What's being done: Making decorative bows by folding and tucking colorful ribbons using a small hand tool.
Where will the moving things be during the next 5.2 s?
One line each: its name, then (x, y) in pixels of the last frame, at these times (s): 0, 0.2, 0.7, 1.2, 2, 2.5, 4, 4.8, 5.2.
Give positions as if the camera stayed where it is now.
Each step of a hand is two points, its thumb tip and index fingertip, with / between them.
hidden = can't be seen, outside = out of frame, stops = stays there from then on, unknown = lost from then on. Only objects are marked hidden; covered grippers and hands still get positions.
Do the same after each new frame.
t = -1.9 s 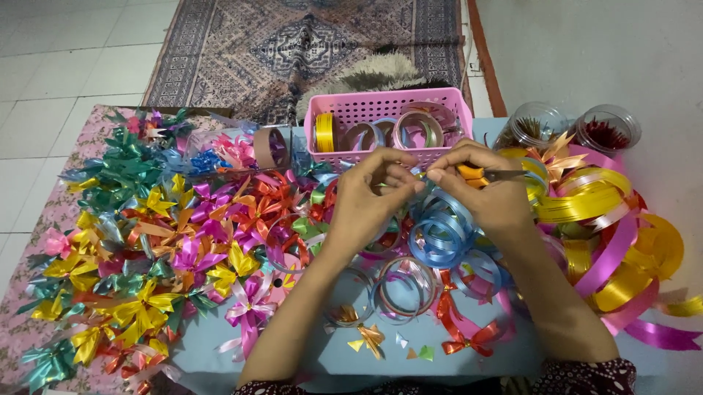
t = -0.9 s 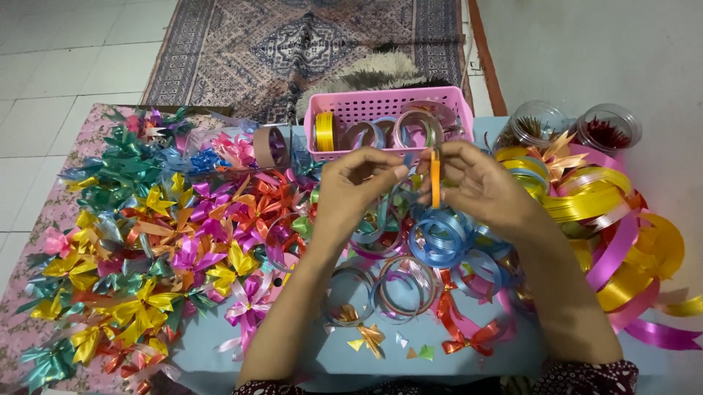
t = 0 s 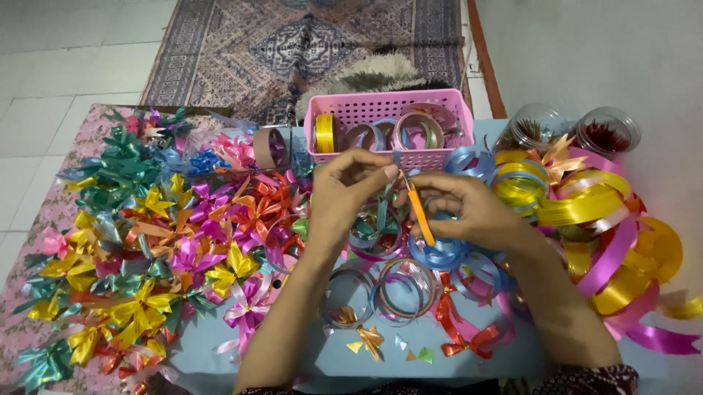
orange-handled scissors: (416, 204) (411, 221) (405, 239) (406, 241) (408, 240) (445, 215) hidden (477, 222) (452, 243)
light blue ribbon strip: (389, 189) (389, 207) (385, 228) (387, 228) (387, 228) (344, 207) hidden (274, 254) (274, 254)
light blue ribbon strip: hidden hidden hidden hidden hidden hidden hidden (436, 227) (429, 243)
left hand: (401, 174)/(392, 163) (396, 197)/(389, 186) (392, 218)/(387, 211) (396, 219)/(390, 213) (393, 219)/(387, 213) (353, 202)/(348, 193) (310, 196)/(297, 177) (417, 237)/(425, 220) (420, 242)/(431, 235)
right hand: (417, 235)/(405, 188) (412, 248)/(408, 205) (405, 263)/(401, 228) (404, 267)/(403, 234) (409, 264)/(407, 230) (435, 239)/(437, 201) (449, 226)/(449, 215) (452, 217)/(455, 215) (431, 242)/(435, 242)

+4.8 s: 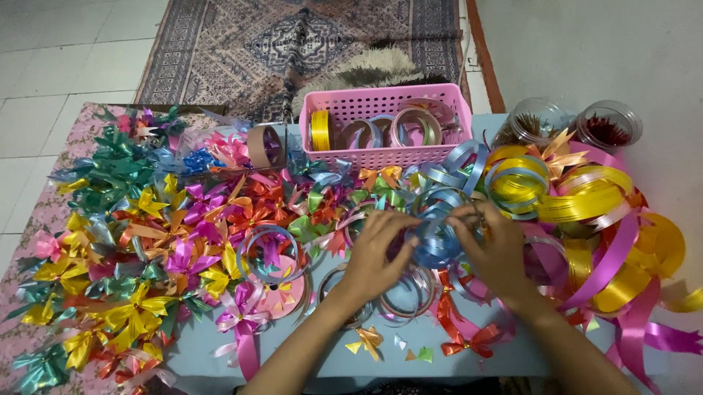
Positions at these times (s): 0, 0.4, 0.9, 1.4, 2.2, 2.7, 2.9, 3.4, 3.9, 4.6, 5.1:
orange-handled scissors: (475, 223) (449, 244) (467, 244) (498, 250) (493, 240) (451, 253) (446, 255) (457, 250) stops
light blue ribbon strip: (433, 228) (426, 244) (397, 216) (400, 215) (385, 243) (415, 233) (408, 233) (417, 246) (414, 260) stops
left hand: (414, 238)/(422, 221) (417, 244)/(428, 236) (355, 200)/(359, 189) (340, 195)/(333, 192) (369, 210)/(345, 194) (400, 234)/(405, 226) (411, 241)/(406, 227) (421, 253)/(421, 233) (417, 251)/(415, 242) stops
right hand: (450, 218)/(453, 216) (428, 243)/(433, 243) (449, 237)/(439, 229) (464, 259)/(449, 242) (445, 253)/(447, 253) (420, 248)/(422, 255) (413, 254)/(414, 256) (426, 241)/(421, 229) (426, 244)/(420, 243) stops

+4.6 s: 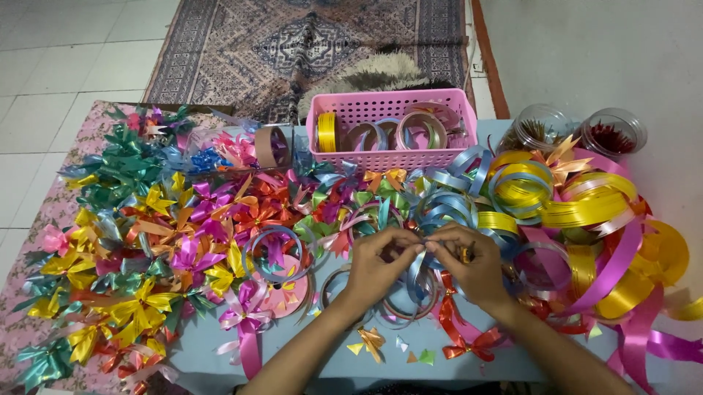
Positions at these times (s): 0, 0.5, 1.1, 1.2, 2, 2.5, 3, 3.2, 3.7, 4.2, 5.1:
orange-handled scissors: (465, 253) (464, 254) (466, 254) (466, 253) (471, 257) (471, 256) (472, 260) (471, 261) (471, 272) (470, 272) (466, 254)
light blue ribbon strip: (417, 261) (419, 261) (422, 261) (423, 259) (420, 261) (418, 263) (406, 268) (402, 272) (397, 283) (393, 283) (405, 277)
left hand: (424, 249)/(419, 240) (420, 250)/(420, 245) (420, 251)/(422, 247) (421, 253)/(423, 245) (425, 253)/(423, 249) (427, 253)/(424, 248) (417, 256)/(415, 248) (412, 262)/(413, 252) (417, 269)/(417, 261) (417, 267)/(419, 261) (416, 263)/(419, 257)
right hand: (429, 245)/(425, 240) (429, 244)/(424, 242) (432, 242)/(426, 240) (433, 240)/(427, 238) (434, 245)/(429, 242) (433, 246)/(430, 241) (438, 250)/(428, 245) (436, 253)/(428, 245) (432, 263)/(426, 258) (432, 273)/(427, 260) (435, 252)/(426, 246)

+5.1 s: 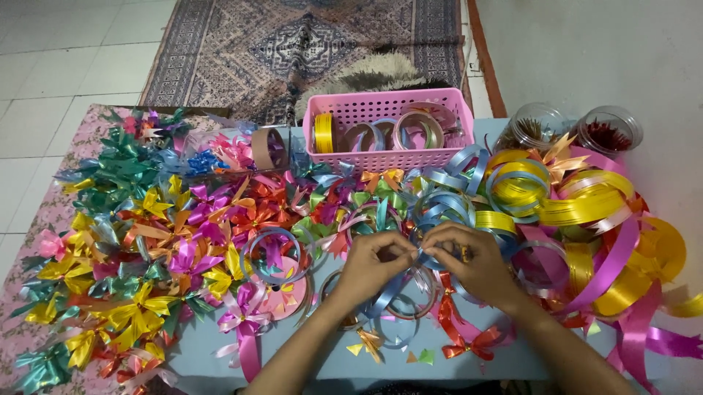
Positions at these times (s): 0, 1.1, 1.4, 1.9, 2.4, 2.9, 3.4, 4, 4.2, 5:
orange-handled scissors: (462, 252) (462, 251) (458, 259) (440, 264) (421, 263) (409, 258) (411, 259) (410, 259) (411, 258) (420, 256)
light blue ribbon strip: (402, 276) (415, 264) (407, 263) (398, 260) (385, 254) (384, 259) (385, 261) (385, 262) (385, 263) (377, 253)
left hand: (414, 262)/(416, 256) (415, 256)/(418, 250) (415, 252)/(415, 248) (411, 243)/(409, 239) (392, 228)/(391, 226) (388, 227)/(387, 224) (395, 232)/(392, 229) (398, 233)/(394, 231) (398, 233)/(393, 230) (385, 222)/(381, 219)
right hand: (432, 252)/(423, 246) (428, 246)/(424, 239) (453, 224)/(428, 229) (436, 243)/(413, 253) (425, 276)/(403, 237) (411, 281)/(401, 241) (406, 289)/(397, 246) (408, 283)/(397, 245) (411, 284)/(400, 247) (415, 281)/(401, 239)

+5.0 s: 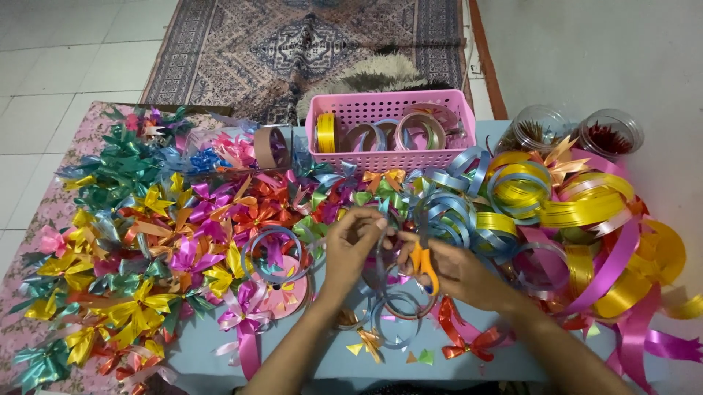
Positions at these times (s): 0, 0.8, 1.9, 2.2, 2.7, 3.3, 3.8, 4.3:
orange-handled scissors: (423, 256) (437, 227) hidden hidden hidden hidden hidden (462, 258)
light blue ribbon strip: (380, 252) (305, 230) (301, 237) (299, 235) hidden hidden (277, 256) (277, 256)
curled light blue ribbon length: (395, 319) (395, 319) (395, 319) (395, 319) (395, 323) (392, 306) (399, 265) (419, 251)
left hand: (388, 222)/(384, 218) (294, 216)/(317, 215) (283, 215)/(294, 209) (280, 209)/(288, 206) (290, 200)/(286, 192) (312, 201)/(310, 194) (383, 255)/(389, 251) (395, 251)/(385, 224)
right hand: (417, 280)/(404, 238) (448, 251)/(425, 208) (438, 235)/(443, 220) (440, 227)/(447, 214) (400, 305)/(386, 288) (403, 311)/(395, 308) (422, 266)/(416, 272) (436, 250)/(428, 239)

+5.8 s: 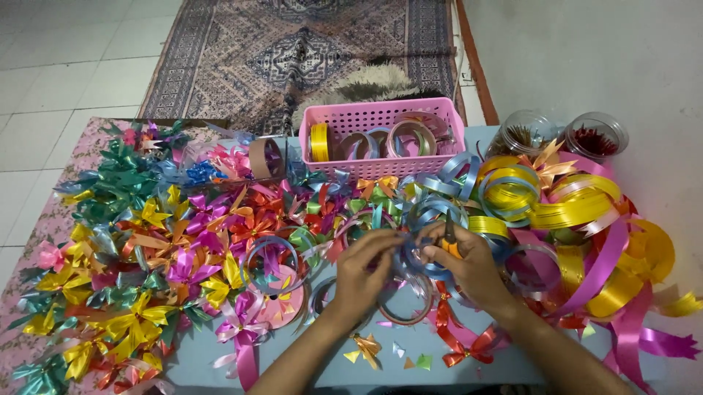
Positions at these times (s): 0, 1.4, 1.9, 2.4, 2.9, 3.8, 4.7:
orange-handled scissors: (450, 244) (442, 271) (426, 291) (426, 293) (425, 282) (422, 263) (445, 257)
curled light blue ribbon length: (415, 255) (389, 283) (386, 274) (382, 258) (405, 256) (397, 249) (414, 255)
left hand: (392, 250)/(405, 241) (388, 246)/(400, 230) (387, 243)/(387, 221) (374, 238)/(374, 206) (365, 230)/(360, 200) (400, 251)/(396, 242) (417, 264)/(414, 258)
right hand: (423, 251)/(424, 242) (414, 275)/(400, 260) (401, 299)/(397, 292) (405, 301)/(398, 298) (442, 276)/(447, 271) (407, 272)/(405, 265) (421, 256)/(422, 253)

